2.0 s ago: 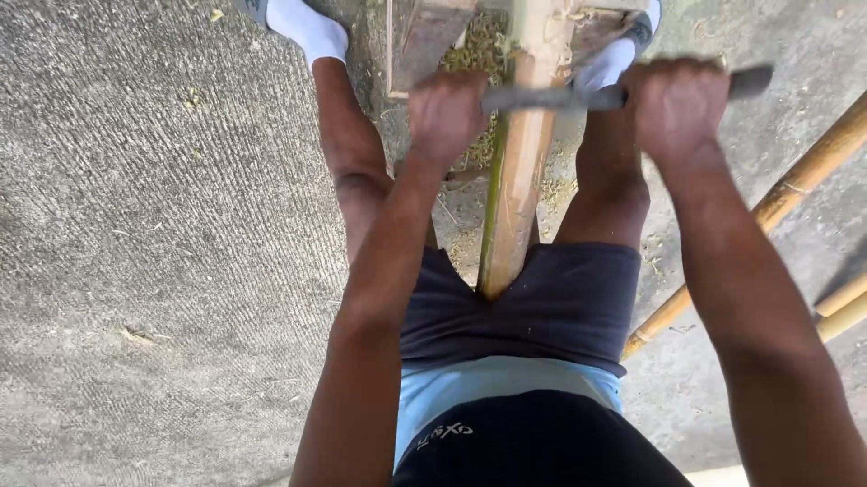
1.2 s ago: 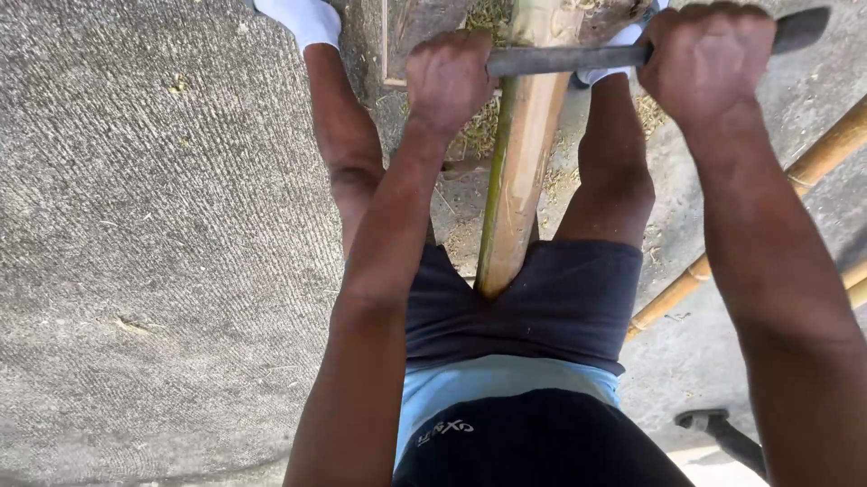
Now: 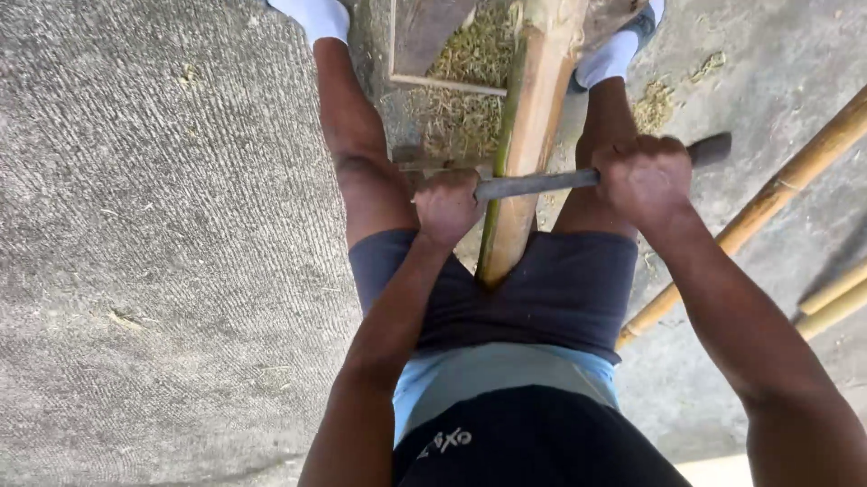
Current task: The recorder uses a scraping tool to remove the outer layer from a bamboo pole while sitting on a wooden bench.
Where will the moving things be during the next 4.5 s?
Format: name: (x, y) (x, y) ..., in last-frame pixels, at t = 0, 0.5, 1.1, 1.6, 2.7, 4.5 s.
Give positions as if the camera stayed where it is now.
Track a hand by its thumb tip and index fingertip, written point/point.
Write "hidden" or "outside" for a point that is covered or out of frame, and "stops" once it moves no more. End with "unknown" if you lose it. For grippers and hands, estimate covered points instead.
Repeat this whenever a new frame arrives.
long dark metal scraping blade: (566, 180) (592, 116) (576, 181) (584, 149) (592, 28) (596, 24)
left hand: (479, 190)/(472, 188) (490, 121)/(479, 121) (489, 189)/(481, 187) (493, 156)/(483, 156) (498, 70)/(487, 63) (496, 78)/(484, 71)
right hand: (603, 176)/(607, 173) (636, 91)/(645, 108) (618, 160)/(619, 165) (631, 124)/(640, 141) (648, 4)/outside unknown

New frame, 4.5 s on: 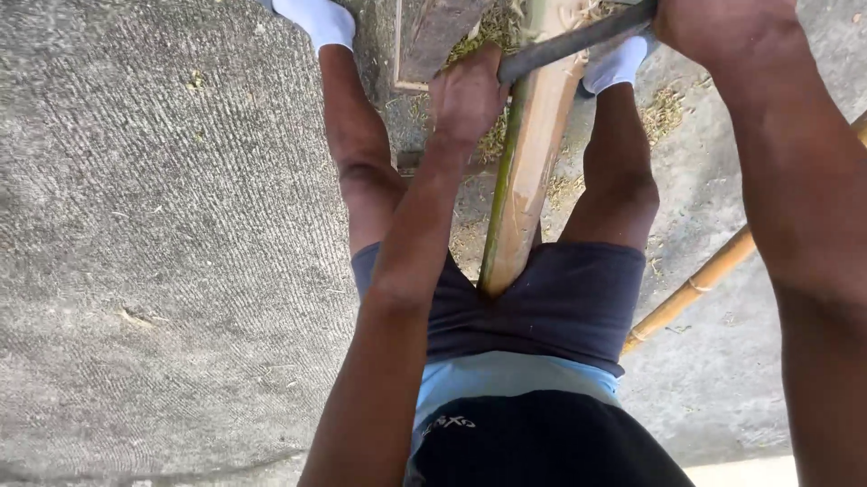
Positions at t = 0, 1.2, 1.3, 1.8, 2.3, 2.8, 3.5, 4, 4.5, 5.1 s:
long dark metal scraping blade: (603, 30) (591, 51) (575, 115) (586, 138) (573, 150) (613, 31) (562, 191) (590, 64) (549, 195) (568, 84)
left hand: (502, 84)/(490, 76) (488, 81)/(479, 75) (483, 132)/(476, 125) (489, 123)/(482, 125) (484, 131)/(482, 132) (504, 19)/(506, 19) (483, 174)/(482, 169) (502, 37)/(504, 32) (491, 186)/(494, 177) (509, 45)/(508, 42)

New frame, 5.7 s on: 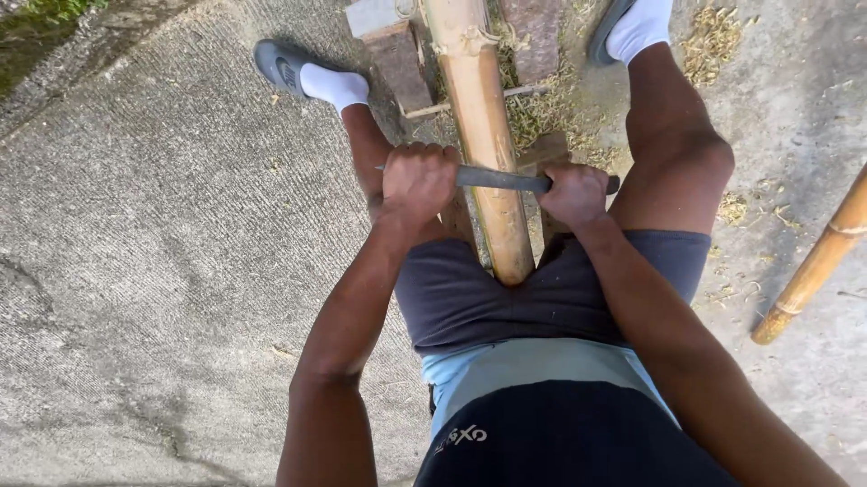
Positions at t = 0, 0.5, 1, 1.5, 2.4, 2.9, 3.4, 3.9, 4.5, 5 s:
long dark metal scraping blade: (504, 180) (506, 98) (502, 133) (499, 148) (502, 157) (491, 40) (505, 131) (500, 84) (501, 72) (520, 126)
left hand: (443, 165)/(437, 170) (442, 72)/(437, 76) (438, 115)/(430, 119) (435, 117)/(431, 120) (439, 147)/(433, 148) (409, 28)/(406, 29) (436, 115)/(429, 116) (423, 63)/(417, 70) (420, 59)/(413, 65) (437, 128)/(433, 136)
right hand: (541, 181)/(548, 179) (541, 102)/(550, 104) (538, 135)/(545, 136) (537, 144)/(541, 141) (549, 154)/(552, 148) (539, 47)/(547, 48) (551, 132)/(552, 128) (545, 90)/(551, 89) (557, 78)/(558, 79) (570, 114)/(572, 113)

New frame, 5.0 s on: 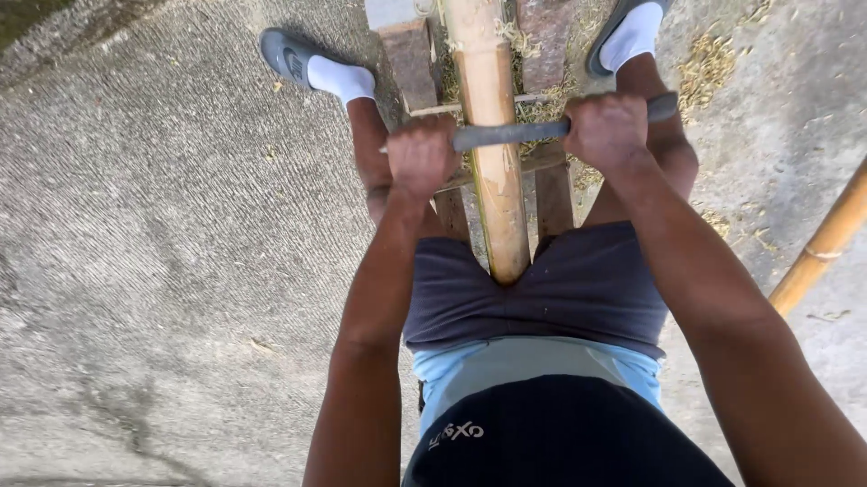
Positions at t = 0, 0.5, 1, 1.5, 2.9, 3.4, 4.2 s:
long dark metal scraping blade: (526, 131) (533, 132) (527, 45) (527, 152) (531, 123) (535, 84) (544, 20)
left hand: (444, 127)/(440, 135) (460, 140)/(455, 137) (440, 61)/(444, 60) (461, 165)/(451, 159) (444, 132)/(447, 140) (446, 92)/(448, 93) (446, 40)/(445, 48)
right hand: (574, 123)/(576, 122) (581, 125)/(584, 125) (581, 35)/(592, 35) (575, 135)/(578, 134) (579, 112)/(584, 114) (592, 72)/(600, 73) (601, 14)/(607, 14)

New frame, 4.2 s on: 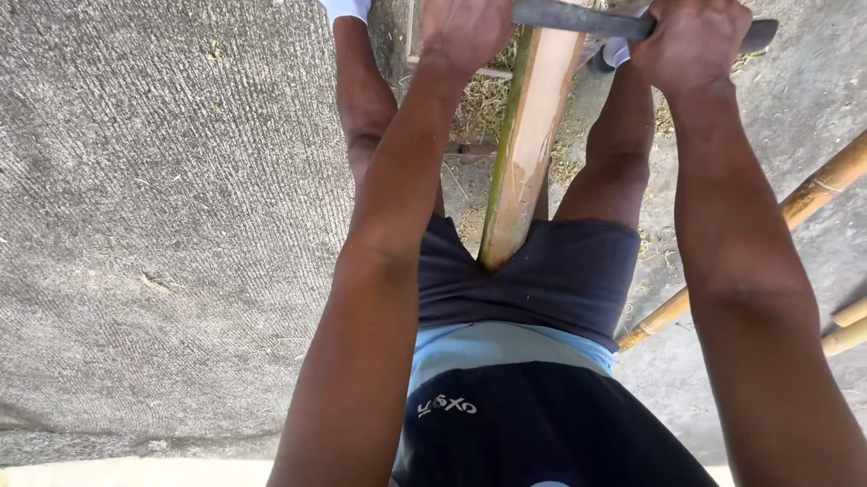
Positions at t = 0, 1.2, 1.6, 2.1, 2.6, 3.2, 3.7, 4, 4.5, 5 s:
long dark metal scraping blade: (596, 22) hidden (557, 120) (543, 168) (546, 122) (562, 113) (551, 127) (576, 51) (534, 121) (530, 94)

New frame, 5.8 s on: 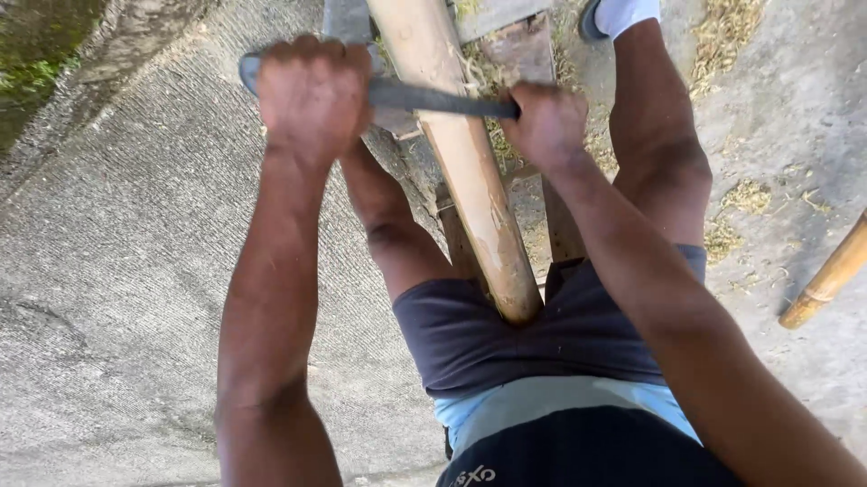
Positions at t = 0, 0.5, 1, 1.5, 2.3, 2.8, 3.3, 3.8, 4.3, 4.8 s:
long dark metal scraping blade: (433, 100) (445, 136) (430, 95) (433, 105) (446, 140) (446, 129) (434, 88) (436, 104) (434, 98) (432, 97)
left hand: (347, 77)/(343, 80) (371, 100)/(366, 99) (365, 85)/(361, 85) (361, 65)/(357, 68) (375, 105)/(360, 111) (383, 77)/(372, 84) (373, 70)/(364, 73) (365, 68)/(356, 73) (358, 56)/(357, 53) (366, 61)/(362, 61)
right hand: (503, 94)/(520, 113) (509, 136)/(516, 138) (504, 129)/(508, 132) (501, 132)/(508, 132) (496, 148)/(502, 144) (494, 139)/(500, 139) (502, 117)/(508, 117) (497, 121)/(504, 119) (497, 123)/(507, 120) (498, 128)/(505, 123)

